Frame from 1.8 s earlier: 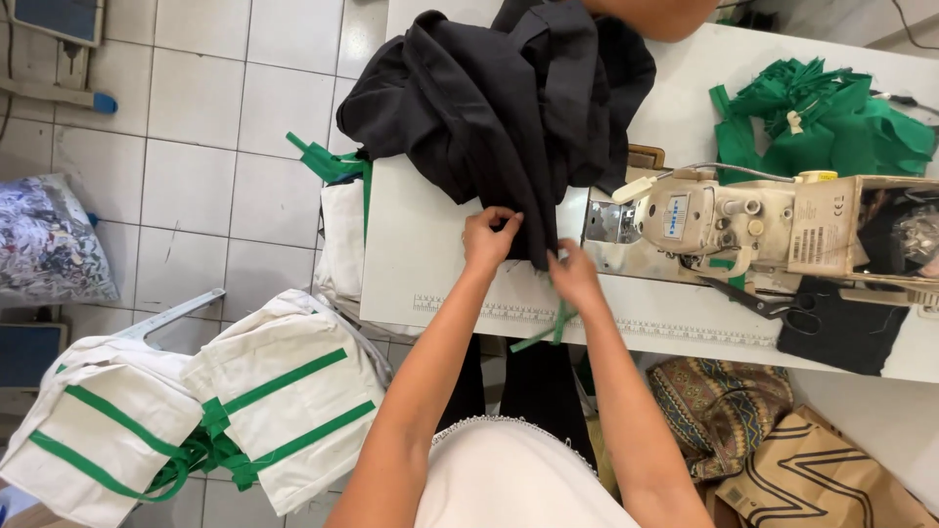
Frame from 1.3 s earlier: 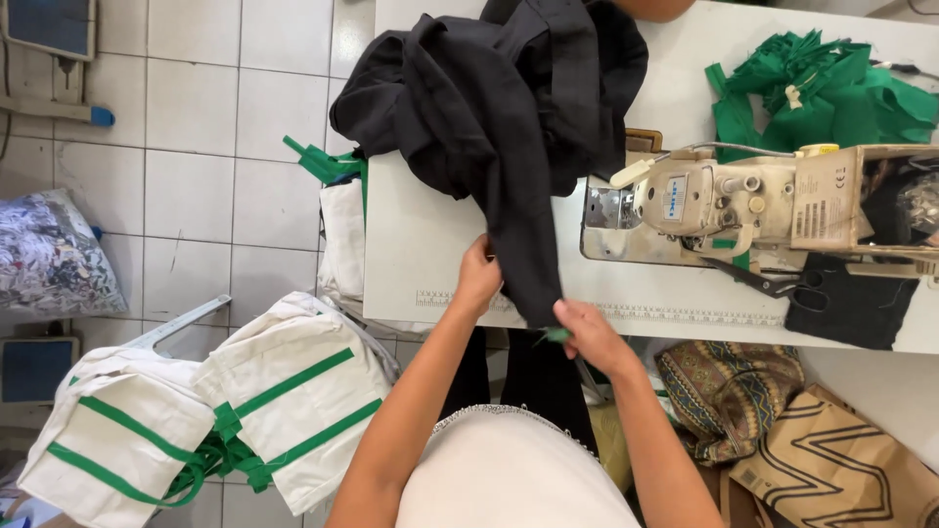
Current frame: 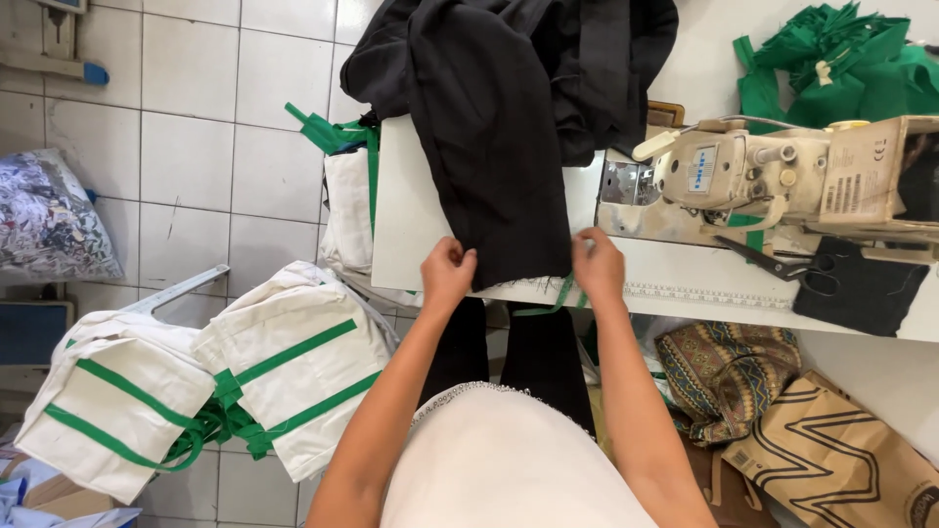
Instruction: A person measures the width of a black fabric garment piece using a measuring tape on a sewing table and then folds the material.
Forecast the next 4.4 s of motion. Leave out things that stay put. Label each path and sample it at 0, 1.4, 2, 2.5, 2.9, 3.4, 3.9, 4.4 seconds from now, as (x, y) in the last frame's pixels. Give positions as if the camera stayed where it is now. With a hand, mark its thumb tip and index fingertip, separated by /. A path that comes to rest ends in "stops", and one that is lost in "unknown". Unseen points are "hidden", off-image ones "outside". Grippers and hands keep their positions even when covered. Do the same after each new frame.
black trousers: (496, 103) (497, 108) (515, 118) (508, 112) (507, 119) (510, 125) (515, 121) (507, 135)
green measuring tape: (558, 302) (510, 298) hidden hidden hidden (596, 259) (595, 273) (580, 339)
left hand: (473, 252)/(461, 255) (491, 277)/(485, 280) (474, 208)/(482, 208) (426, 241)/(428, 255) (429, 217)/(440, 231) (467, 222)/(439, 211) (520, 261)/(525, 227) (578, 331)/(571, 348)
right hand: (575, 241)/(575, 239) (484, 302)/(497, 300) (618, 272)/(605, 278) (545, 256)/(560, 250) (583, 243)/(592, 245) (573, 252)/(593, 256) (571, 268)/(593, 269) (592, 334)/(581, 321)

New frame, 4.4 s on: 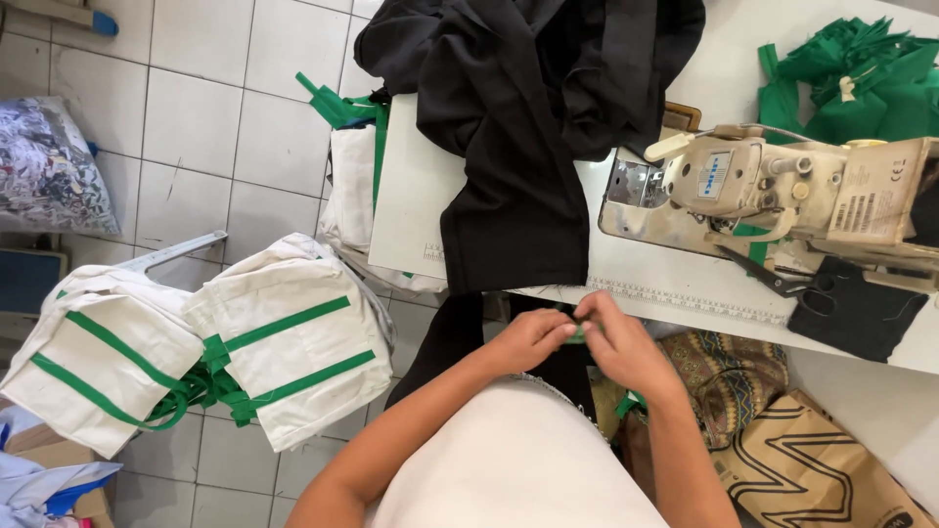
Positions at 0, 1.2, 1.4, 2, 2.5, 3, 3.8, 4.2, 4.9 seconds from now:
green measuring tape: (575, 334) (530, 290) (525, 276) (524, 267) (525, 266) (522, 267) (519, 265) stops
left hand: (574, 327)/(565, 343) (467, 310)/(466, 307) (455, 290)/(462, 283) (451, 275)/(440, 269) (454, 273)/(446, 275) (452, 272)/(445, 270) (443, 273)/(433, 261) (444, 271)/(439, 258) (474, 297)/(476, 259)
right hand: (589, 330)/(579, 316) (587, 284)/(586, 283) (584, 271)/(581, 269) (588, 266)/(589, 265) (585, 266)/(595, 263) (587, 261)/(595, 252) (587, 256)/(591, 257) stops

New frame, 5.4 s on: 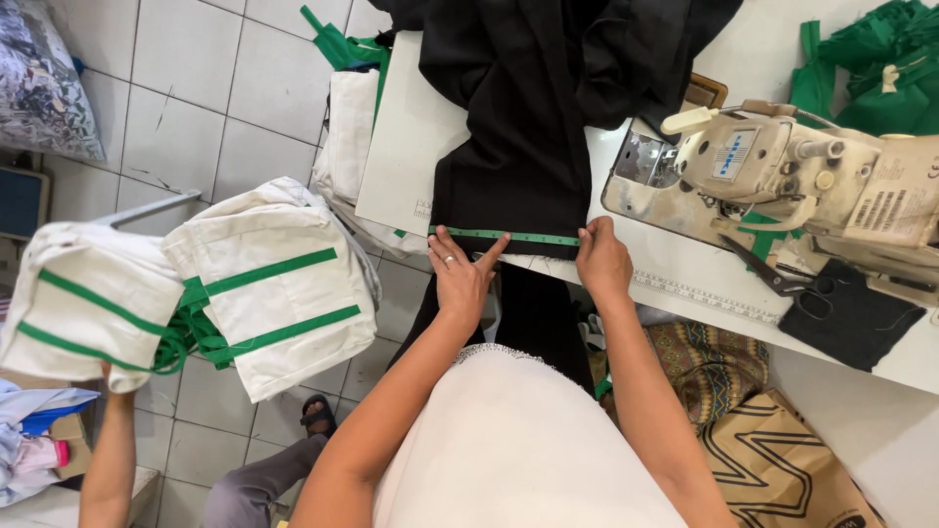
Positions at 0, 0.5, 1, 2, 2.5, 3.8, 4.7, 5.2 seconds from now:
green measuring tape: (516, 236) (517, 236) (513, 236) (511, 237) (503, 238) (497, 240) (495, 239) (505, 240)
orange tailor's chalk: hidden hidden hidden hidden (568, 253) hidden hidden (597, 299)
left hand: (489, 274)/(506, 231) (479, 272)/(505, 235) (501, 274)/(512, 245) (518, 261)/(542, 237) (514, 259)/(542, 238) (514, 262)/(542, 239) (516, 263)/(547, 237) (524, 240)/(540, 245)
right hand: (585, 232)/(590, 236) (570, 238)/(588, 237) (568, 237)/(589, 242) (578, 242)/(593, 248) (565, 255)/(571, 244) (555, 254)/(555, 251) (553, 265)/(550, 272) (604, 292)/(596, 286)

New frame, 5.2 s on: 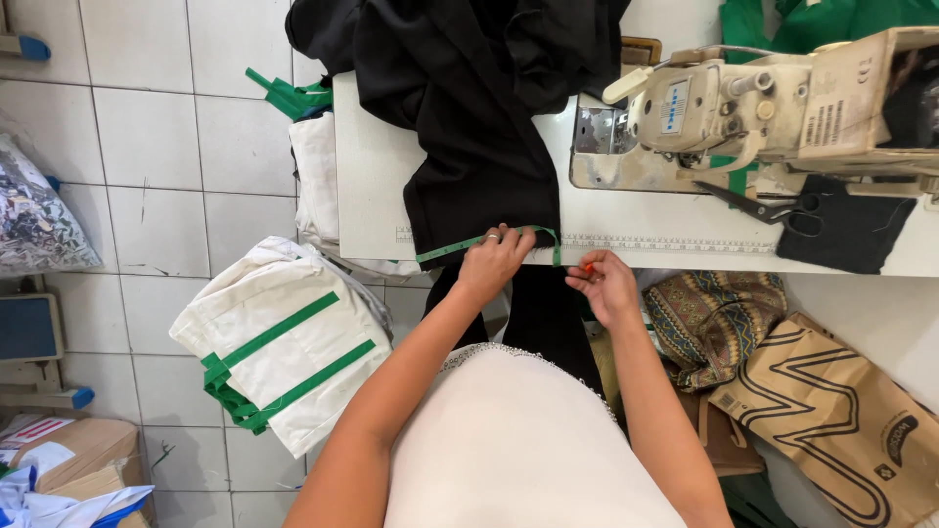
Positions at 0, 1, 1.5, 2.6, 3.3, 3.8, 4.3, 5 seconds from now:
green measuring tape: (484, 238) (630, 274) (745, 266) (769, 280) (770, 275) (767, 275) (767, 275) (624, 281)
left hand: (503, 232)/(519, 234) (626, 263)/(618, 259) (706, 252)/(690, 250) (737, 283)/(724, 279) (734, 275)/(720, 273) (730, 274)/(715, 273) (727, 277)/(714, 275) (558, 306)/(546, 313)
right hand: (594, 262)/(585, 258) (653, 317)/(629, 279) (791, 274)/(798, 289) (836, 276)/(847, 304) (836, 268)/(847, 298) (836, 263)/(839, 298) (833, 267)/(840, 300) (698, 256)/(692, 270)

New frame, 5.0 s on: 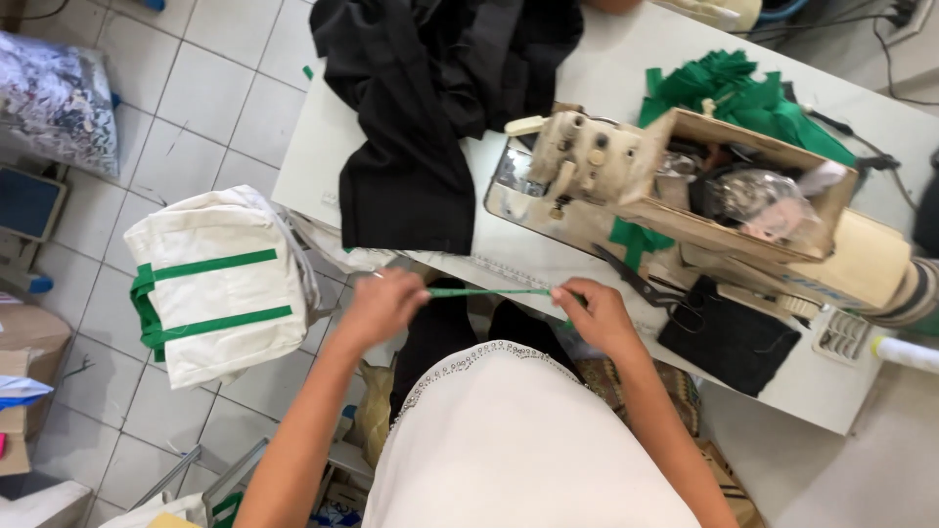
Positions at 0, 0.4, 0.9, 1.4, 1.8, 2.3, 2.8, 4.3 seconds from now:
green measuring tape: (491, 290) (432, 247) (431, 244) (424, 242) stops
left hand: (427, 293)/(418, 300) (357, 243)/(357, 240) (365, 241)/(357, 239) (357, 238)/(352, 234) (352, 237)/(349, 232) (351, 235)/(346, 230) (351, 231)/(341, 224) (400, 272)/(405, 237)
right hand: (557, 286)/(553, 301) (495, 250)/(499, 249) (493, 247)/(501, 249) (484, 237)/(492, 238) stops

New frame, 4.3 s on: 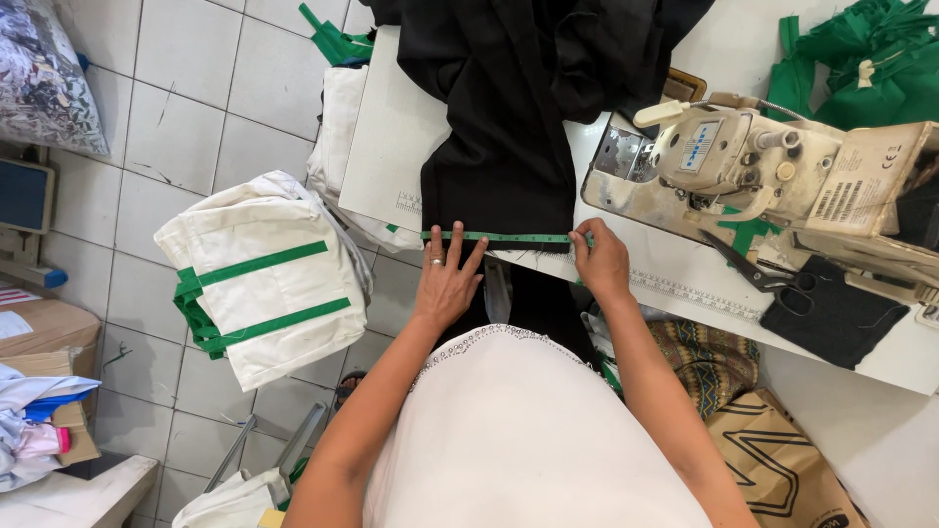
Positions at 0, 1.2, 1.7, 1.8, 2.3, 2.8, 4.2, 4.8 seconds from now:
green measuring tape: (502, 236) (502, 236) (502, 235) (502, 235) (498, 236) (483, 235) (494, 236) (494, 239)
orange tailor's chalk: hidden hidden hidden hidden (565, 246) (531, 222) (565, 233) (578, 231)
left hand: (480, 273)/(486, 238) (466, 270)/(486, 239) (503, 265)/(525, 238) (517, 269)/(536, 234) (501, 267)/(538, 233) (493, 268)/(537, 232) (434, 238)/(433, 242) (434, 240)/(429, 244)
right hand: (573, 234)/(579, 235) (575, 233)/(580, 236) (575, 234)/(581, 236) (574, 234)/(581, 235) (578, 260)/(568, 243) (540, 229)/(536, 214) (561, 238)/(567, 236) (573, 234)/(576, 232)

